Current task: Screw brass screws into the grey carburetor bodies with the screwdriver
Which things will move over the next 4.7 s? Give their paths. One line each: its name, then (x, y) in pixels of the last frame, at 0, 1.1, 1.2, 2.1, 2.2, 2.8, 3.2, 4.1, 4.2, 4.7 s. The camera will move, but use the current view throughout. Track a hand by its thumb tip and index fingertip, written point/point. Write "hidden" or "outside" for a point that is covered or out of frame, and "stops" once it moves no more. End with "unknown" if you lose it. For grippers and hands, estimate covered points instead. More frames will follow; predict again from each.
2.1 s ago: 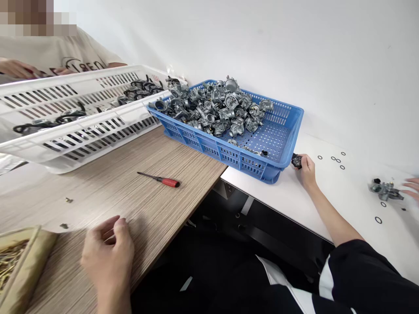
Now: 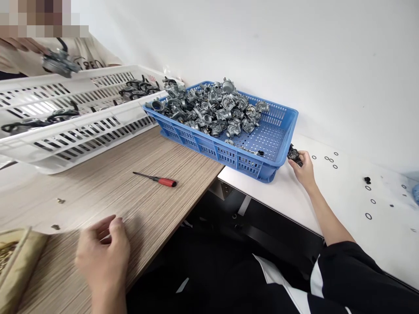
grey carburetor body: hidden hidden hidden (234, 127) (234, 126) (128, 184) (115, 213) (142, 209) stops
left hand: (121, 220)/(118, 217) (119, 221)/(120, 217) (120, 221)/(120, 217) (118, 220)/(121, 216) (116, 219)/(120, 216) (142, 212)/(106, 206) (137, 213)/(98, 207) (124, 234)/(89, 213) (67, 258)/(49, 234) outside
right hand: (288, 159)/(296, 155) (229, 141)/(231, 137) (226, 145)/(225, 138) (236, 125)/(234, 121) (235, 119)/(232, 115) (140, 178)/(120, 178) (120, 208)/(100, 208) (171, 183)/(171, 167) (170, 184)/(170, 167) (174, 180)/(174, 175)

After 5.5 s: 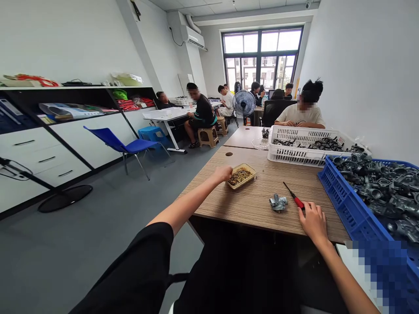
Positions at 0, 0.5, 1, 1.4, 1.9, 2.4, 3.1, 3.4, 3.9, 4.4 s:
brass screw: hidden hidden (266, 199) (271, 213) (271, 214) (272, 220) (273, 206) hidden hidden hidden
left hand: (230, 177)/(230, 176) (231, 177)/(231, 176) (267, 198)/(264, 201) (275, 212)/(270, 216) (274, 212)/(271, 215) (275, 220)/(273, 222) (274, 207)/(275, 208) (278, 204)/(280, 204) stops
right hand: (300, 208)/(300, 205) (300, 208)/(300, 204) (282, 211)/(283, 201) (273, 217)/(270, 216) (276, 217)/(270, 216) (272, 219)/(274, 223) (304, 201)/(303, 194) (299, 209)/(302, 202) (300, 207)/(300, 204) (309, 200)/(305, 198)

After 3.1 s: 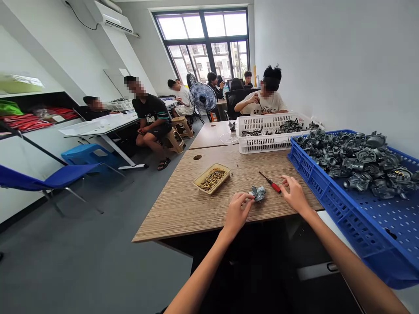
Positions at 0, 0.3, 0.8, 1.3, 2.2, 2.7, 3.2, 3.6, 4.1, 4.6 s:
right hand: (280, 184)/(278, 177) (278, 192)/(279, 184) (278, 190)/(278, 187) (284, 181)/(281, 180) (291, 181)/(282, 177) (286, 183)/(279, 179) (286, 184)/(279, 179) (285, 184)/(279, 181) (282, 186)/(281, 187) (281, 192)/(278, 190)

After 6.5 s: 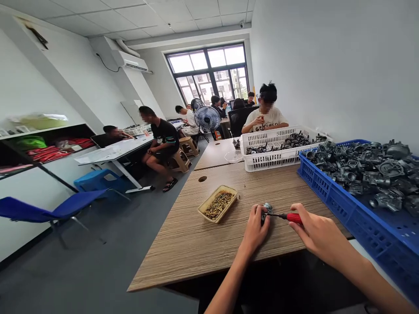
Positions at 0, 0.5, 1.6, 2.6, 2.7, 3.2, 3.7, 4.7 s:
right hand: (291, 220)/(291, 215) (296, 220)/(296, 222) (296, 218)/(302, 217) (296, 218)/(301, 217) (297, 220)/(295, 216) (296, 218)/(302, 218) (297, 219)/(296, 214) (294, 218)/(301, 216)

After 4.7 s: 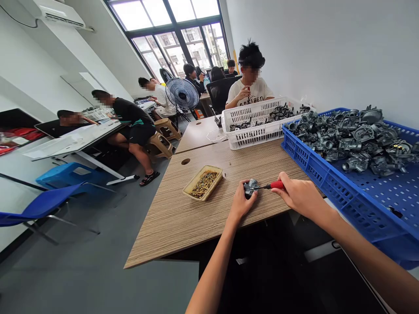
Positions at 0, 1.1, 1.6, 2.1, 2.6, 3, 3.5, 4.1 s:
right hand: (274, 188)/(280, 186) (275, 188)/(279, 185) (274, 188)/(280, 185) (275, 187)/(281, 187) (274, 187)/(281, 185) (278, 186)/(278, 183) (281, 190)/(271, 188) (291, 201)/(268, 195)

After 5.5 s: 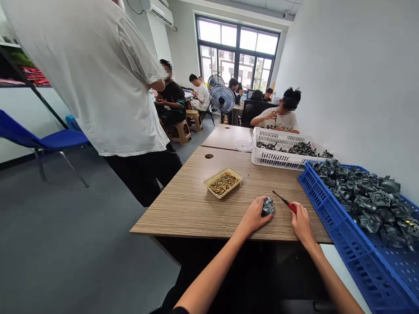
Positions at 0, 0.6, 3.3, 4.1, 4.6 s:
grey carburetor body: (268, 207) (263, 205) outside hidden hidden
left hand: (271, 214)/(270, 199) (258, 204)/(259, 193) (258, 201)/(261, 203) (258, 201)/(261, 205) (261, 204)/(262, 205)
right hand: (293, 210)/(290, 205) (268, 196)/(269, 190) outside (311, 167)/(317, 163) (314, 165)/(318, 161)

